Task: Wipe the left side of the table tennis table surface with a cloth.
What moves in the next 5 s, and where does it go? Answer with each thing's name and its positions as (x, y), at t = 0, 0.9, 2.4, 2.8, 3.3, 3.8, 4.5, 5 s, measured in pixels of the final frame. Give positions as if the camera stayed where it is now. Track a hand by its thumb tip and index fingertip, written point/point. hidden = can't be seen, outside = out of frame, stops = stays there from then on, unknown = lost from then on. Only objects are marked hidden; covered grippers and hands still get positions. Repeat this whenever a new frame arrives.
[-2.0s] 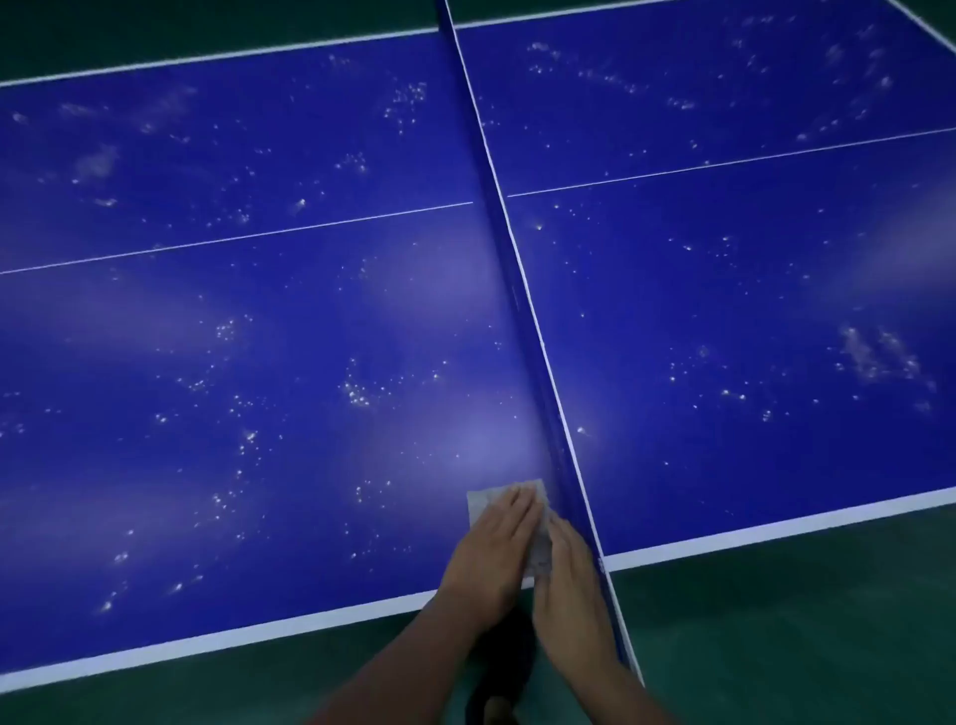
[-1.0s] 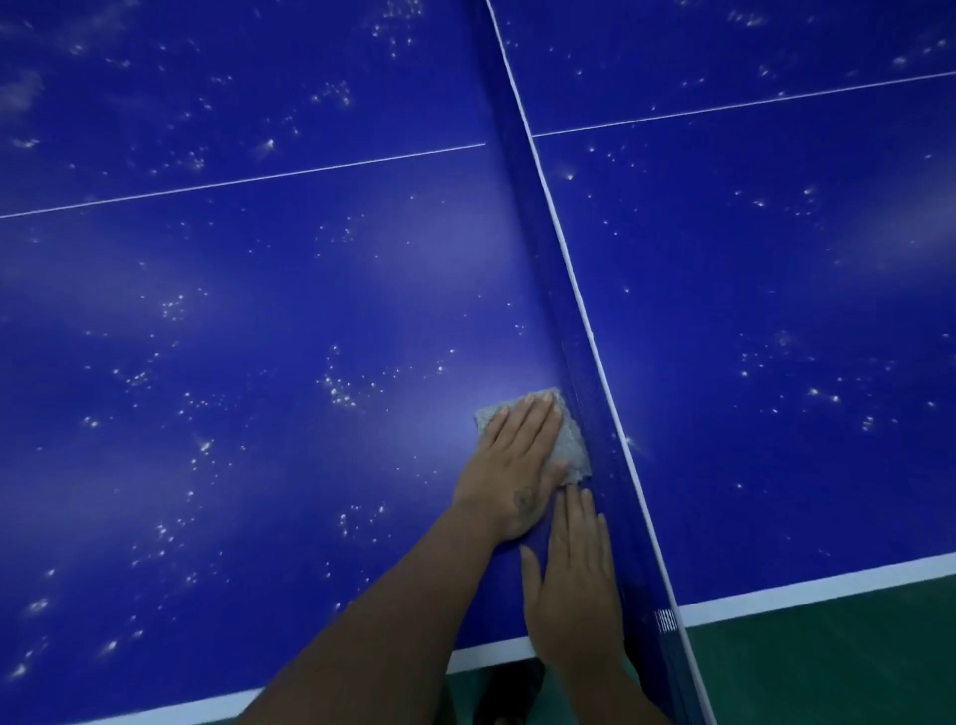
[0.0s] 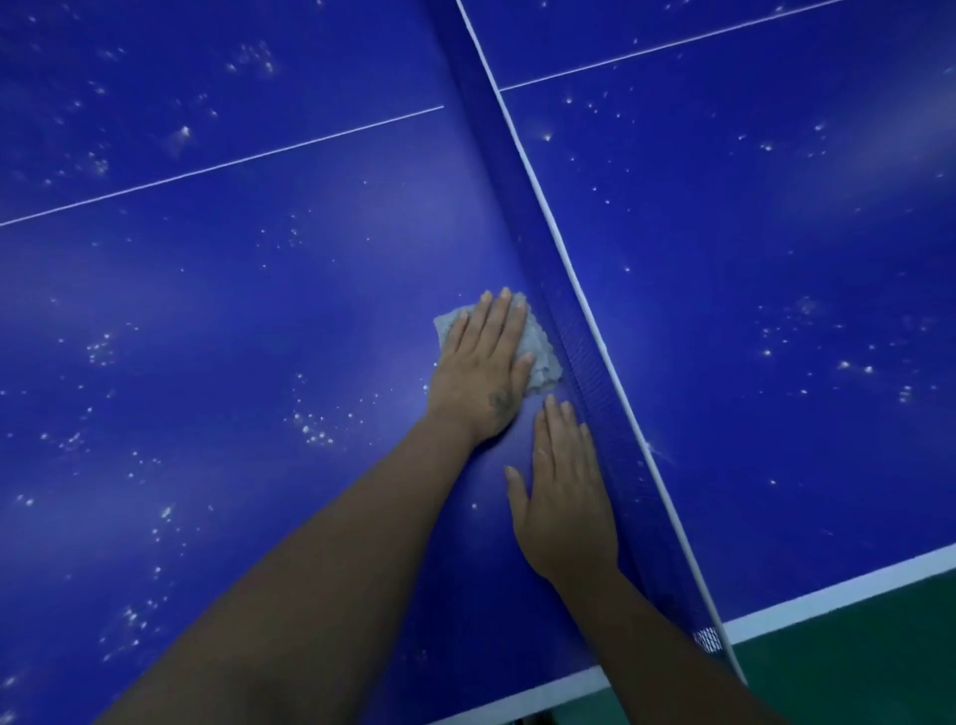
light blue-gray cloth: (497, 348) (448, 275) (455, 196) (390, 150) (376, 164) (379, 177) (353, 226) (266, 206)
left hand: (524, 349)/(510, 301) (478, 280)/(461, 241) (482, 194)/(474, 160) (414, 142)/(399, 117) (398, 151)/(386, 130) (399, 165)/(388, 137) (383, 221)/(365, 182) (290, 198)/(264, 170)
right hand: (515, 467)/(553, 413) (508, 342)/(516, 300) (466, 282)/(480, 247) stops

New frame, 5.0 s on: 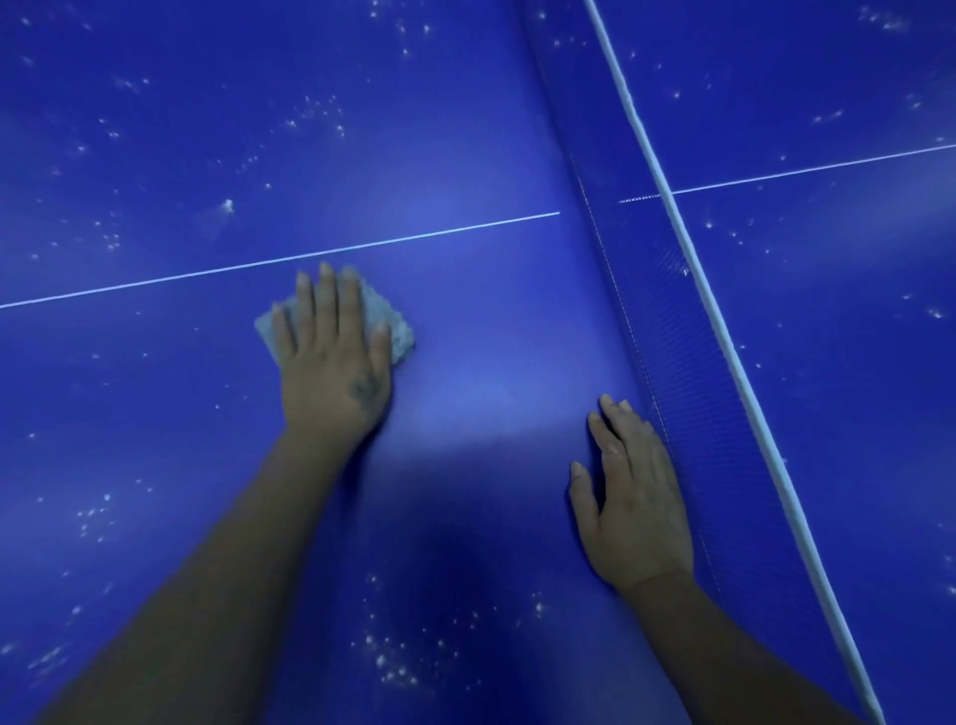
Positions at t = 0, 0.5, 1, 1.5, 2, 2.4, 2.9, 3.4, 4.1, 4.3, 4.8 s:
light blue-gray cloth: (335, 329) (374, 437) (493, 451) (499, 515) (333, 483) (339, 541) (512, 576) (536, 646) (383, 672) (398, 681) (537, 644)
left hand: (370, 325)/(334, 279) (414, 438)/(374, 386) (531, 451)/(509, 390) (540, 515)/(519, 450) (372, 474)/(326, 423) (383, 529)/(331, 479) (551, 576)/(522, 510) (582, 650)/(555, 572) (427, 655)/(376, 598) (443, 666)/(388, 610) (582, 639)/(542, 569)
right hand: (582, 462)/(602, 415) (581, 461)/(600, 413) (586, 454)/(602, 409) (602, 519)/(615, 458) (602, 518)/(615, 458) (604, 519)/(616, 459) (602, 535)/(617, 477) (630, 610)/(643, 546) (630, 611)/(641, 546) (632, 611)/(644, 546) (637, 606)/(645, 546)

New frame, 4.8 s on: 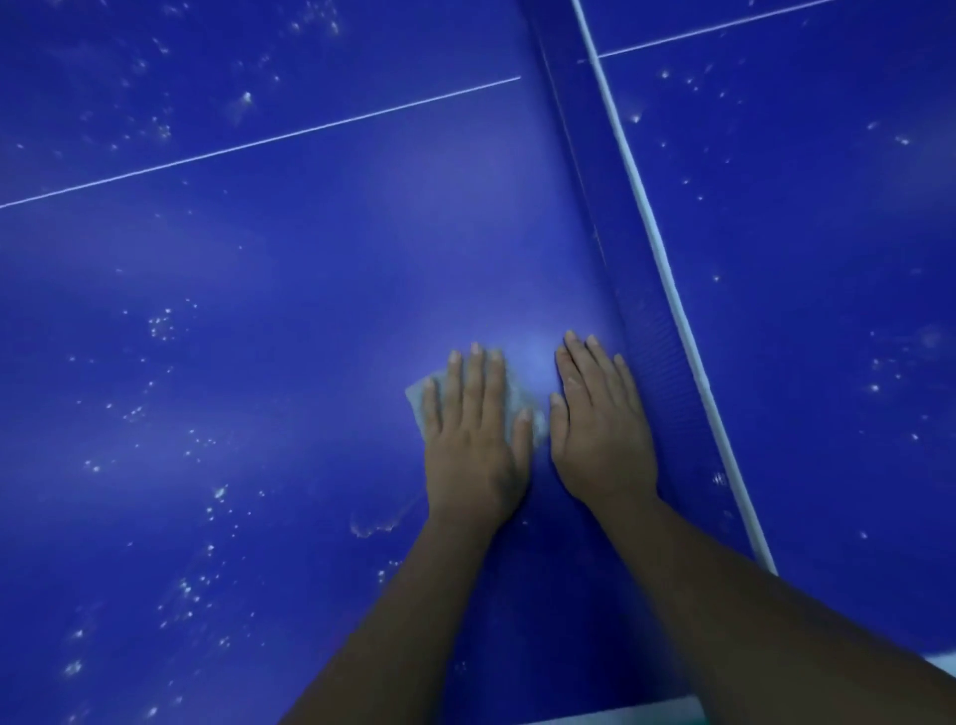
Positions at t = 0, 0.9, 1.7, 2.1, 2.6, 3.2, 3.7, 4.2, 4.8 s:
light blue-gray cloth: (475, 413) (416, 413) (375, 509) (446, 430) (461, 589) (485, 553) (396, 515) (331, 604) (431, 687)
left hand: (512, 411)/(482, 359) (449, 411)/(427, 360) (411, 502)/(372, 453) (488, 428)/(450, 377) (500, 597)/(486, 529) (528, 560)/(500, 494) (438, 520)/(405, 459) (371, 595)/(327, 538) (477, 694)/(456, 620)
right hand: (562, 390)/(573, 346) (576, 496)/(590, 444) (567, 498)/(591, 445) (567, 497)/(592, 444) (587, 522)/(606, 470) (593, 546)/(613, 493) (580, 552)/(611, 494) (556, 583)/(583, 522) (557, 579)/(582, 520)

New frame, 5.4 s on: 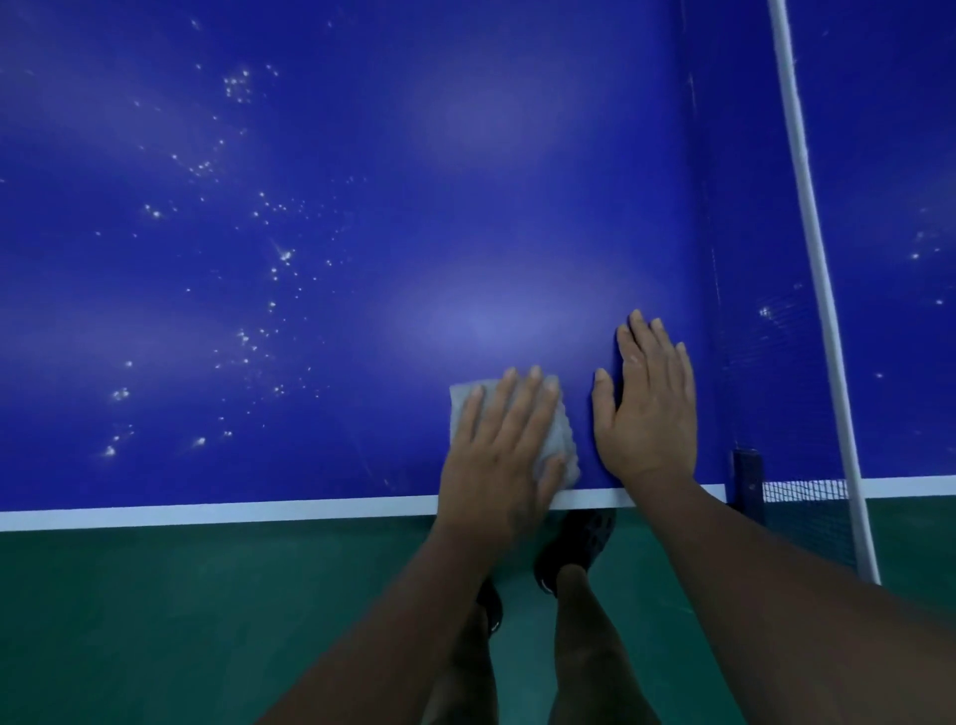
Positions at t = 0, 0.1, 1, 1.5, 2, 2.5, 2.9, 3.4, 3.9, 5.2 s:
light blue-gray cloth: (512, 435) (477, 388) (495, 464) (494, 388) (402, 423) (481, 392) (443, 261) (398, 57) outside outside
left hand: (554, 447)/(542, 383) (515, 394)/(497, 334) (531, 458)/(493, 407) (534, 383)/(489, 333) (443, 408)/(390, 368) (518, 393)/(501, 334) (476, 265)/(474, 211) (423, 54)/(424, 12) outside outside
right hand: (611, 367)/(638, 328) (610, 369)/(638, 328) (612, 371)/(639, 329) (610, 369)/(640, 327) (612, 370)/(642, 327) (609, 372)/(637, 330) (549, 289)/(579, 253) (440, 126)/(478, 92) stops

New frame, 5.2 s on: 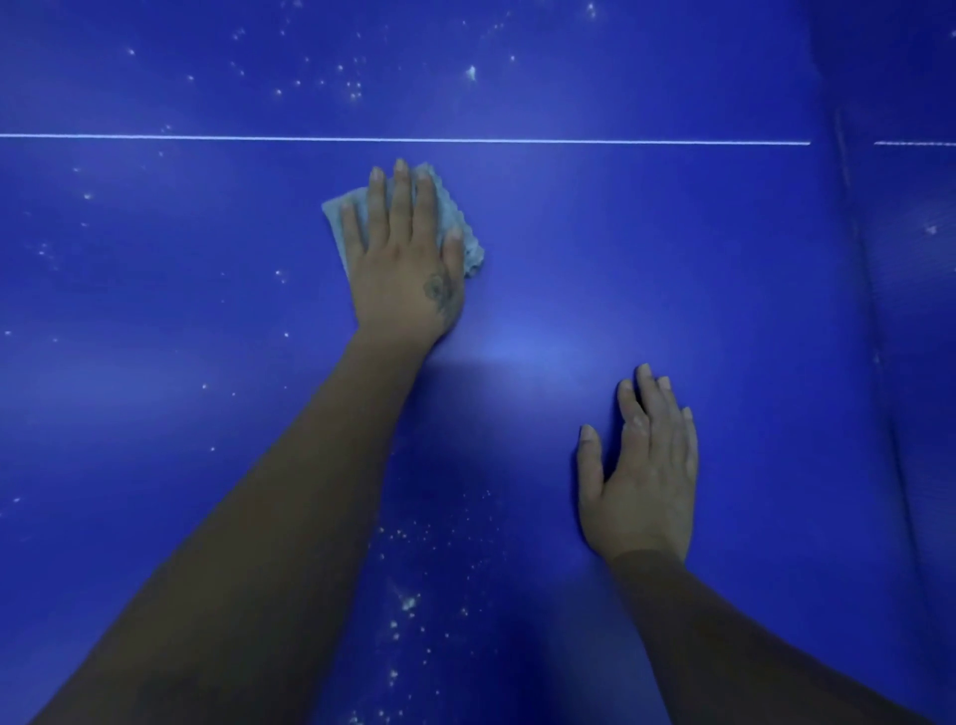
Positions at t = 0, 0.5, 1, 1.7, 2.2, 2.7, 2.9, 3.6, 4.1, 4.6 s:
light blue-gray cloth: (403, 235) (493, 445) (486, 404) (283, 457) (312, 425) (460, 420) (493, 551) (492, 554) (344, 605) (372, 580)
left hand: (446, 232)/(412, 179) (537, 464)/(534, 395) (531, 420)/(525, 351) (334, 446)/(277, 395) (360, 417)/(307, 364) (507, 430)/(485, 364) (539, 562)/(527, 493) (541, 568)/(536, 495) (393, 600)/(350, 539) (423, 578)/(379, 517)
right hand: (599, 427)/(637, 384) (601, 428)/(641, 383) (600, 428)/(640, 384) (599, 428)/(639, 385) (601, 427)/(640, 386) (599, 427)/(639, 386) (599, 427)/(640, 385) (608, 546)/(636, 496) stops

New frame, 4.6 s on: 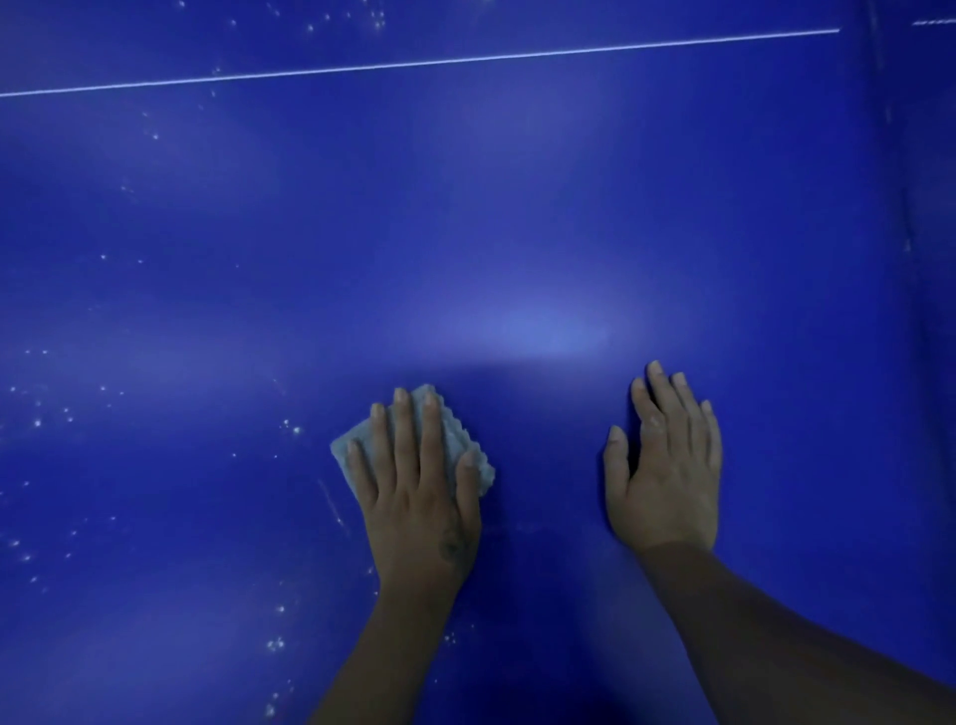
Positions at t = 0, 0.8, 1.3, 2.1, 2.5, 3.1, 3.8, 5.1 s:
light blue-gray cloth: (412, 456) (512, 513) (456, 434) (301, 508) (307, 476) (399, 557) (444, 506) (422, 574)
left hand: (457, 458)/(416, 403) (553, 529)/(547, 463) (499, 453)/(489, 387) (345, 489)/(289, 448) (346, 456)/(292, 419) (442, 553)/(399, 499) (491, 500)/(442, 450) (466, 580)/(438, 521)
right hand: (626, 426)/(652, 382) (635, 432)/(655, 388) (611, 508)/(626, 461) (610, 510)/(629, 460) (609, 510)/(630, 461) (610, 518)/(630, 464) (615, 626)/(635, 568) (617, 628)/(629, 566)

